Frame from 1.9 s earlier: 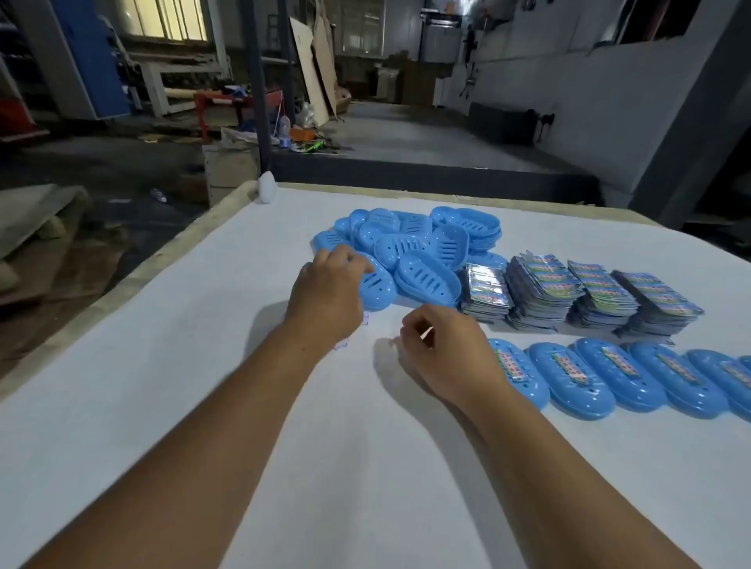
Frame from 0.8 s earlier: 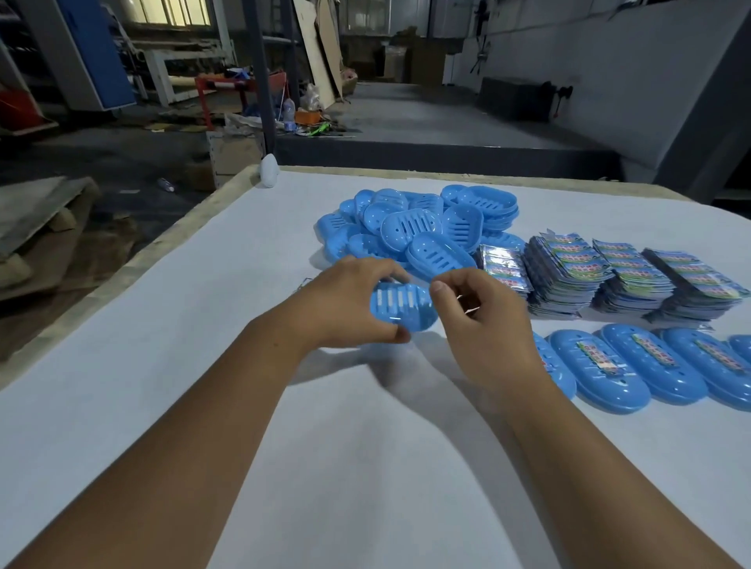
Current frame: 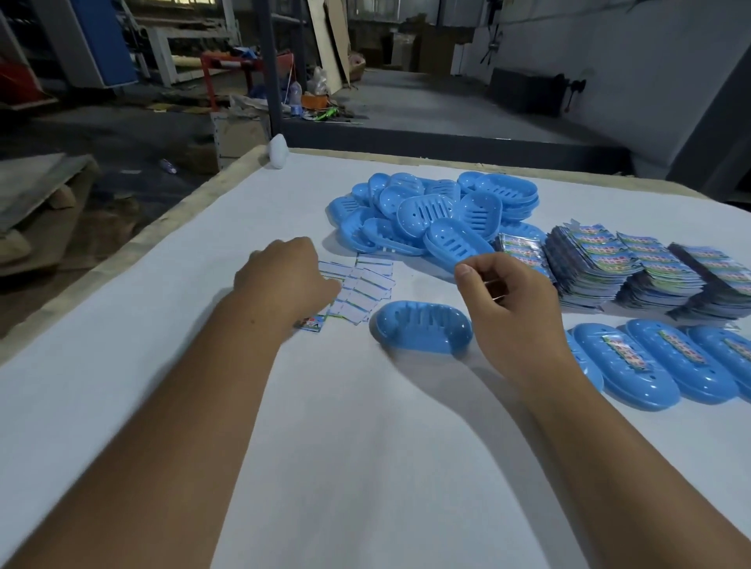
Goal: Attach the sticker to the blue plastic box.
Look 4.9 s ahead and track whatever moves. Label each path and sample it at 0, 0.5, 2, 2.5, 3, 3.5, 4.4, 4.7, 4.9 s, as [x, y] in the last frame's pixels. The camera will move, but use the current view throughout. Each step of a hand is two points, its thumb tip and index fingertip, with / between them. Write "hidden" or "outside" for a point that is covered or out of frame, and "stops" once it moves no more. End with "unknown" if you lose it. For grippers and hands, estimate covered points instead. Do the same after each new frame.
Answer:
nearly empty white sticker backing strip: [316, 310] [309, 304] [416, 228] [410, 232] [404, 235] [406, 238] [354, 279] [351, 286] [352, 288]
small colorful sticker: [312, 321] [305, 318] [414, 260] [411, 264] [412, 272] [410, 275] [434, 269] stops
left hand: [337, 283]/[310, 264] [317, 285]/[303, 245] [402, 252]/[398, 225] [404, 260]/[404, 238] [409, 268]/[409, 250] [407, 265]/[405, 251] [324, 256]/[321, 257] [316, 255]/[316, 263] [319, 273]/[313, 272]
right hand: [461, 266]/[457, 281] [450, 272]/[446, 288] [426, 256]/[432, 260] [411, 267]/[411, 277] [412, 270]/[422, 289] [419, 268]/[421, 287] [450, 265]/[447, 279] [453, 269]/[449, 283] [456, 269]/[453, 285]

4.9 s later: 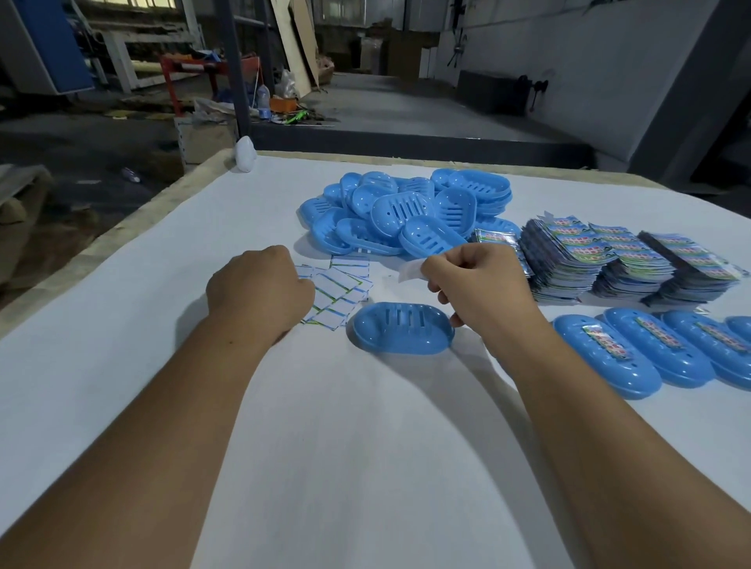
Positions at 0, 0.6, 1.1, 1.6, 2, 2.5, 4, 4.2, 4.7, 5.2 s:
blue slotted plastic soap box: [402, 327] [402, 327] [402, 327] [402, 327] [402, 327] [405, 331] [404, 331] [403, 328] [430, 331] [478, 354]
small colorful sticker: [413, 270] [404, 270] [396, 261] [404, 267] [406, 296] [405, 315] [408, 316] [405, 317] [434, 324] [472, 336]
left hand: [290, 278]/[283, 278] [399, 266]/[399, 280] [379, 248]/[380, 267] [380, 254]/[379, 279] [396, 285]/[382, 299] [391, 306]/[382, 315] [405, 308]/[380, 291] [375, 265]/[356, 268] [367, 261]/[352, 271] [372, 269]/[358, 280]
right hand: [433, 267]/[431, 284] [412, 268]/[414, 283] [408, 256]/[407, 273] [428, 261]/[430, 280] [417, 291]/[444, 310] [416, 307]/[443, 319] [406, 296]/[446, 318] [416, 266]/[431, 272] [395, 343]/[432, 304] [444, 344]/[475, 313]

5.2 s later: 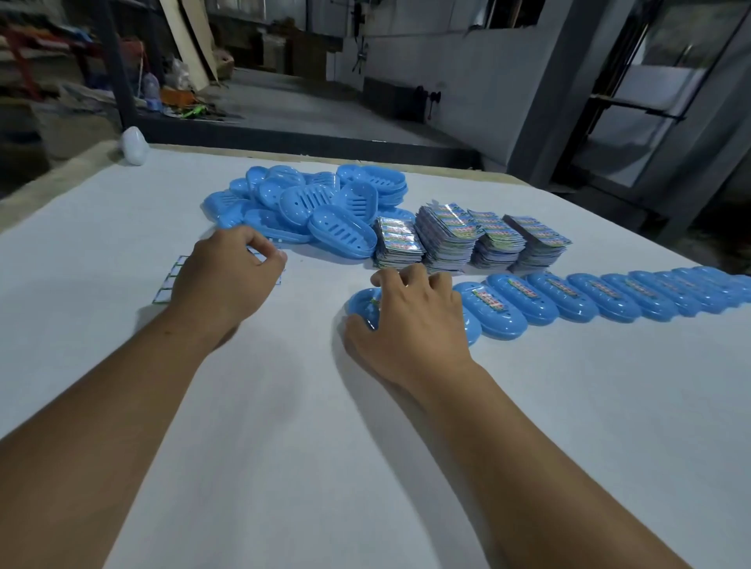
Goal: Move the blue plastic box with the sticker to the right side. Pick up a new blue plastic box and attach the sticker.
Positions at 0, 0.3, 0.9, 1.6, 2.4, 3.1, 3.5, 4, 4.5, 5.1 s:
blue slotted plastic soap box: [373, 307] [401, 302] [401, 311] stops
blue slotted plastic soap box: [341, 231] [341, 231] [341, 231] [337, 230] [326, 234] [298, 222] [311, 293] [313, 294] [316, 294] [306, 297]
small colorful sticker: [375, 304] [408, 298] hidden hidden hidden hidden hidden hidden hidden hidden
strip of colorful stickers: [399, 236] [399, 236] [399, 236] [399, 236] [399, 236] [399, 236] [396, 233] [392, 230] [388, 227] [375, 227]
left hand: [281, 252]/[269, 263] [286, 254]/[275, 263] [282, 257]/[274, 264] [289, 256]/[280, 265] [291, 261]/[281, 271] [312, 245]/[281, 213] [308, 319]/[319, 246] [322, 285]/[314, 250] [336, 286]/[328, 271] [308, 251]/[300, 252]
right hand: [352, 313]/[377, 285] [380, 306]/[401, 284] [370, 275]/[380, 269] [354, 252]/[344, 233] [337, 246]/[342, 256] [321, 211]/[312, 232] [374, 173]/[370, 183] [362, 193]/[355, 216] [404, 261]/[400, 259] [385, 229]/[384, 239]

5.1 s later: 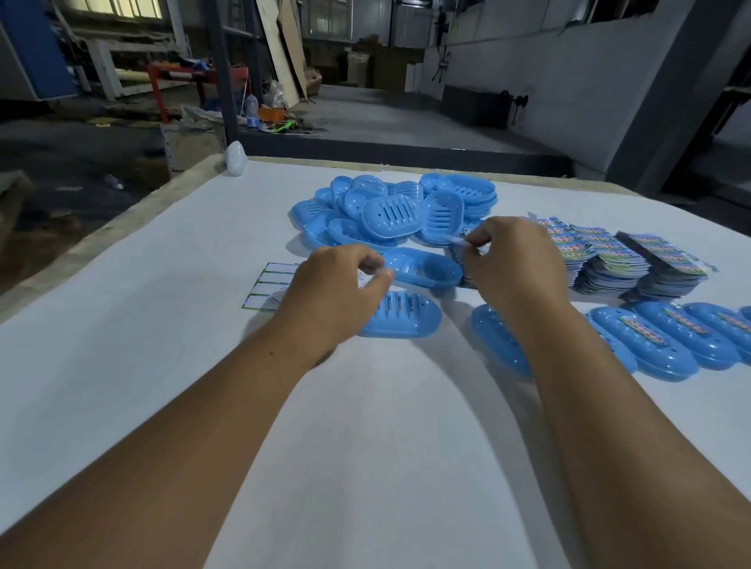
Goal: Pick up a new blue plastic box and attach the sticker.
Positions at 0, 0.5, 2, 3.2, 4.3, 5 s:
strip of colorful stickers: [465, 242] [366, 260] [405, 292] [356, 277] hidden [319, 322]
small colorful sticker: hidden [357, 236] [391, 251] [410, 235] [393, 259] [391, 256]
left hand: [391, 266]/[382, 265] [343, 249]/[343, 267] [380, 248]/[383, 257] [326, 245]/[325, 267] [390, 256]/[392, 267] [373, 245]/[372, 261]
right hand: [474, 245]/[472, 256] [347, 308]/[359, 279] [394, 248]/[391, 272] [433, 233]/[429, 245] [394, 262]/[408, 277] [409, 245]/[413, 268]

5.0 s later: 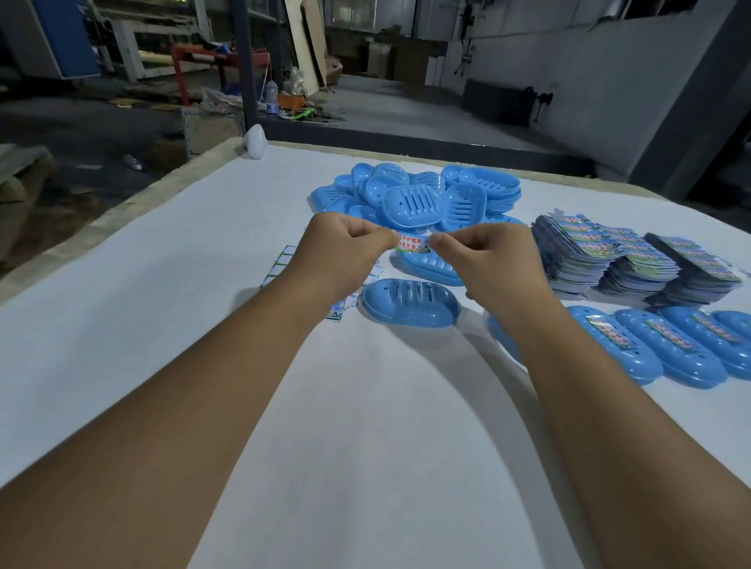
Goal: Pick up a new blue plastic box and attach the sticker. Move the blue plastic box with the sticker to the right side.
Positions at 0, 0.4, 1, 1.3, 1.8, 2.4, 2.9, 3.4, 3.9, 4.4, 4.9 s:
blue slotted plastic soap box: [410, 303] [410, 303] [413, 308] [414, 307] [413, 308] [412, 309] [410, 302] [408, 301] [460, 321] [499, 318] [531, 312]
small colorful sticker: [413, 243] [412, 254] [411, 290] [411, 290] [411, 291] [412, 292] [412, 291] [418, 295] [462, 316] [506, 315] [534, 305]
left hand: [396, 231]/[393, 247] [404, 240]/[395, 253] [397, 281]/[371, 296] [397, 282]/[375, 294] [399, 281]/[373, 290] [407, 282]/[383, 291] [397, 253]/[376, 256] [384, 232]/[371, 236] [391, 239]/[375, 231] [392, 243]/[380, 238] [392, 248]/[381, 248]
right hand: [432, 233]/[435, 257] [426, 244]/[436, 269] [412, 282]/[445, 291] [416, 282]/[447, 290] [413, 286]/[446, 294] [411, 280]/[455, 300] [421, 260]/[462, 294] [391, 319]/[396, 280] [437, 318]/[478, 305] [479, 318]/[510, 300] [502, 307]/[528, 283]

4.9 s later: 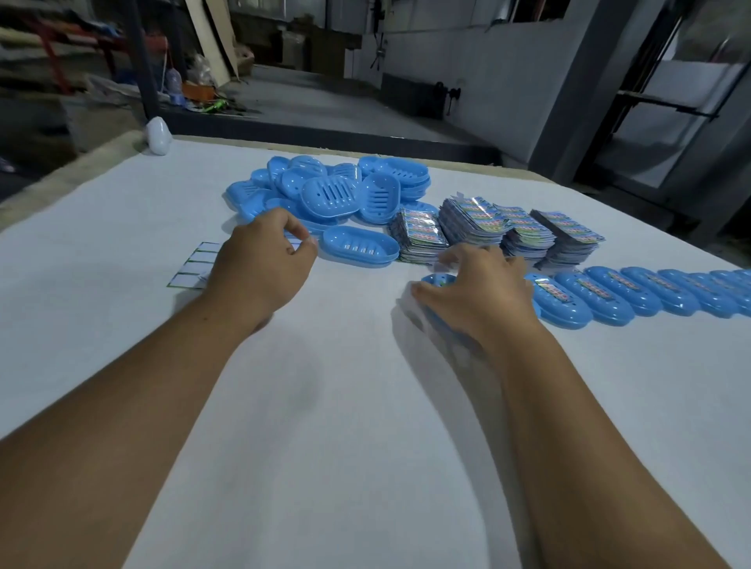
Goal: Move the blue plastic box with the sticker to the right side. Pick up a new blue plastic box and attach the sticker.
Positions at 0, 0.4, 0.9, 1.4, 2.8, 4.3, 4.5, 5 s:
blue slotted plastic soap box: [359, 245] [348, 242] [337, 236] [343, 273] [334, 285] stops
strip of colorful stickers: hidden [209, 284] [209, 284] hidden [238, 288] [318, 239] [324, 244] [326, 243]
left hand: [312, 237]/[302, 238] [310, 247]/[304, 251] [331, 272]/[326, 199] [348, 293]/[337, 245] [253, 245]/[239, 253] [297, 215]/[306, 228] [296, 224]/[305, 242] [304, 223]/[312, 240]
right hand: [417, 283]/[438, 260] [359, 255]/[364, 242] [343, 216]/[334, 223] [337, 237]/[337, 249] [323, 264]/[329, 249] [335, 215]/[361, 208] [336, 212]/[359, 206] [336, 219]/[347, 227]

